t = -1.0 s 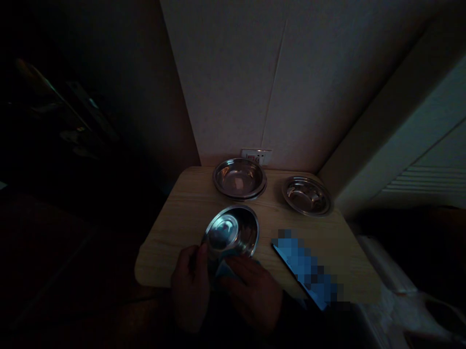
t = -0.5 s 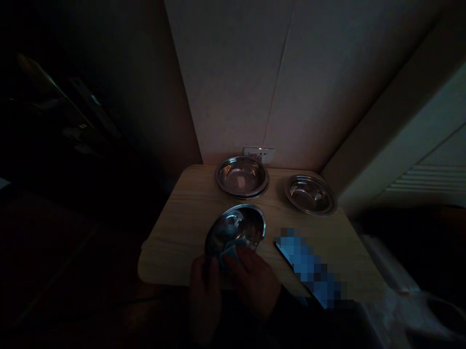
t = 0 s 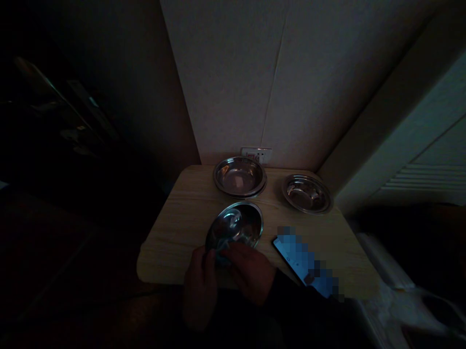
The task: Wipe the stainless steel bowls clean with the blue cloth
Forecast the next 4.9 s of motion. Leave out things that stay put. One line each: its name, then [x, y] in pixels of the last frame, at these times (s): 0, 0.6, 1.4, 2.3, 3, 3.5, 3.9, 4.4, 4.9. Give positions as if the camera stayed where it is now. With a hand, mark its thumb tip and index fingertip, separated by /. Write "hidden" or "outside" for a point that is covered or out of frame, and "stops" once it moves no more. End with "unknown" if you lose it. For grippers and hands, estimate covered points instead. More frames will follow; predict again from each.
stainless steel bowl: [234, 233] [234, 235] [233, 233] [235, 234] [237, 237] [237, 238] [235, 240] [237, 242] [239, 243]
blue cloth: [226, 254] [239, 245] [223, 257] [226, 254] [228, 258] [225, 263] [244, 255] stops
left hand: [212, 250]/[213, 252] [209, 250]/[210, 253] [208, 249]/[209, 253] [213, 251]/[214, 255] [211, 250]/[211, 255] [209, 249]/[210, 255] [209, 246]/[212, 256] [210, 243]/[211, 250] [212, 238]/[213, 246]
right hand: [231, 265]/[218, 254] [237, 263]/[228, 255] [230, 272]/[217, 259] [234, 258]/[228, 256] [232, 283]/[223, 256] [226, 281]/[219, 260] [244, 272]/[234, 262] [245, 271]/[235, 262] [247, 270]/[236, 263]

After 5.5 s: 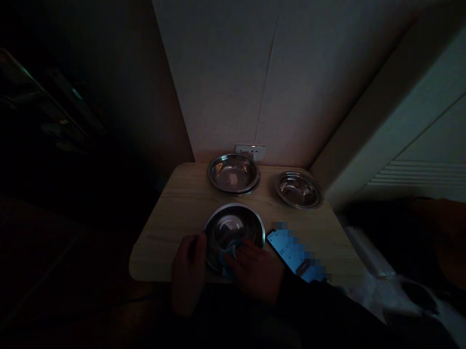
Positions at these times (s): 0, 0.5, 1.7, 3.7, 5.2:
blue cloth: [233, 257] [237, 246] [237, 246] [211, 253] [213, 247]
left hand: [206, 234]/[207, 242] [206, 246]/[206, 251] [206, 247]/[206, 244] [196, 247]/[214, 244] [198, 253]/[204, 245]
right hand: [235, 265]/[226, 257] [235, 263]/[226, 249] [236, 270]/[227, 256] [209, 261]/[197, 250] [207, 266]/[202, 243]

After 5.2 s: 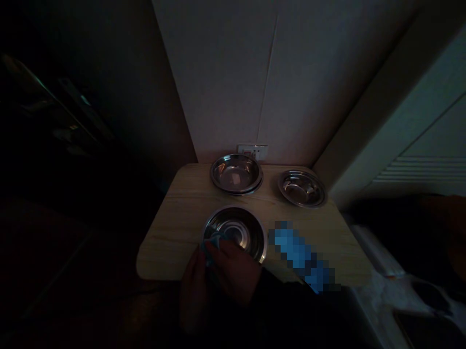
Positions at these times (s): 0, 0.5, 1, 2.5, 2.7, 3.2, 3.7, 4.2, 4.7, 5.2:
blue cloth: [216, 247] [226, 254] [241, 240] [238, 241] [224, 254] [228, 255] [238, 252] [238, 251] [235, 256] [226, 257]
left hand: [201, 253]/[207, 246] [205, 251]/[208, 244] [213, 250]/[211, 238] [210, 248]/[209, 237] [209, 249]/[210, 238] [206, 246]/[206, 235] [207, 246]/[208, 238] [205, 245]/[205, 236] [206, 242]/[207, 234] [204, 239]/[206, 235]
right hand: [210, 266]/[205, 244] [230, 271]/[216, 266] [239, 250]/[239, 249] [237, 253]/[236, 251] [228, 263]/[222, 260] [228, 273]/[219, 265] [236, 273]/[227, 259] [235, 286]/[228, 258] [231, 288]/[226, 260] [219, 281]/[217, 258]

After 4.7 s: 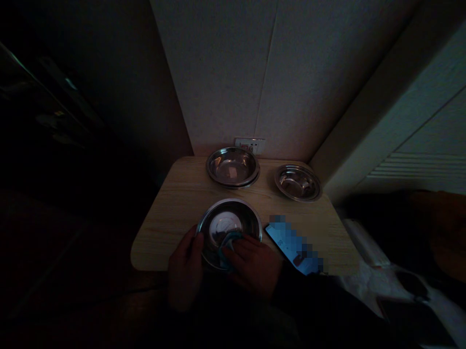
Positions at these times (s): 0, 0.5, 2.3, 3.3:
stainless steel bowl: [229, 233] [228, 232] hidden [238, 221]
blue cloth: [230, 247] [221, 248] [238, 233] [264, 239]
right hand: [226, 278]/[221, 251] [214, 271]/[212, 249] [229, 233]/[224, 230] [260, 241]/[254, 224]

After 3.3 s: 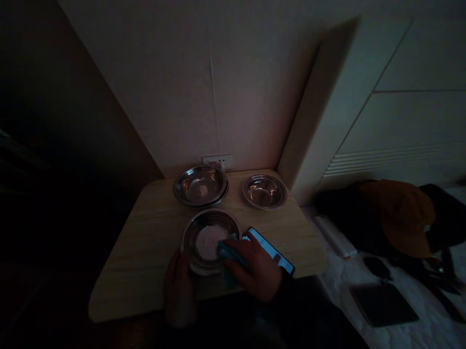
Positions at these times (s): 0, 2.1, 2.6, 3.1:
stainless steel bowl: [210, 241] [237, 222] [232, 224] [210, 240]
blue cloth: [229, 258] hidden [288, 246] [218, 250]
smartphone with lit screen: [268, 253] [266, 262] [258, 257] [258, 257]
left hand: [186, 249]/[187, 243] [220, 235]/[220, 229] [214, 233]/[213, 226] [182, 254]/[184, 246]

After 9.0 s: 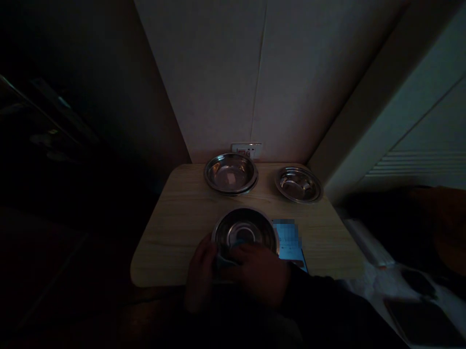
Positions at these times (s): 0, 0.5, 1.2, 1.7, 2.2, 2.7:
stainless steel bowl: [245, 242] [239, 236] stops
blue cloth: [229, 258] [240, 251] [231, 223] [232, 219] [230, 244] [226, 236]
right hand: [230, 279]/[216, 277] [233, 265]/[225, 259] [226, 227]/[222, 222] [229, 220]/[226, 217] [226, 237]/[224, 237] [224, 234]/[222, 234]

